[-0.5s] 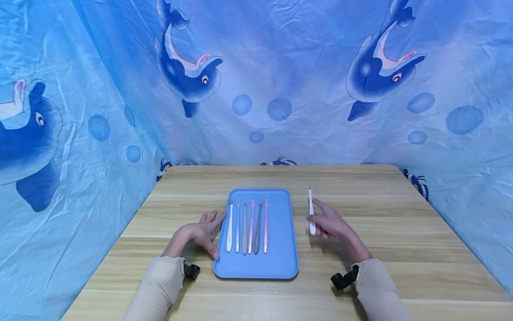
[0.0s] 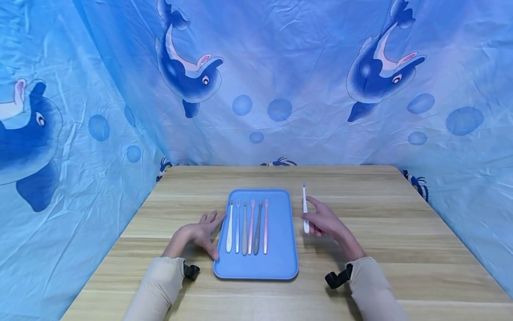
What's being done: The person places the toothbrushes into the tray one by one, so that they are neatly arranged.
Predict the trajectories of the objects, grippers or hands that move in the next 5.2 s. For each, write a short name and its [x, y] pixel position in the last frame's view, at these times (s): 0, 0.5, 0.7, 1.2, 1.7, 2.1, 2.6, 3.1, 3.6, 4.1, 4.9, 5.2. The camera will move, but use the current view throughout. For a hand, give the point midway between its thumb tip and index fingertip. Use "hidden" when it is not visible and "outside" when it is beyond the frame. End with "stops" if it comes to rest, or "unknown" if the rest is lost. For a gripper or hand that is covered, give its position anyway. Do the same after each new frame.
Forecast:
white toothbrush: [305, 210] [297, 210] [295, 211] [290, 216] [321, 245] [321, 245] [321, 245] [321, 241] [324, 235] [322, 233] stops
right hand: [299, 207] [291, 207] [288, 208] [283, 213] [282, 215] [285, 217] [295, 223] [310, 222] [322, 218] [321, 206] [314, 229] [311, 229]

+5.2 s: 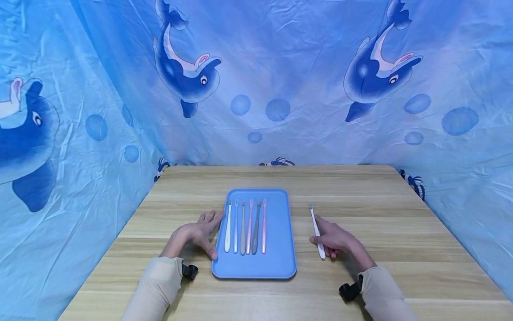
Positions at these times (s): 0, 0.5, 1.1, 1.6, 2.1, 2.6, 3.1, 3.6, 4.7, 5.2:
white toothbrush: [317, 232] [316, 230] [310, 221] [304, 216] [295, 216] [286, 219] [281, 222] [278, 223] [275, 227] [276, 228]
right hand: [309, 228] [309, 226] [304, 217] [297, 212] [289, 211] [277, 214] [273, 216] [271, 218] stops

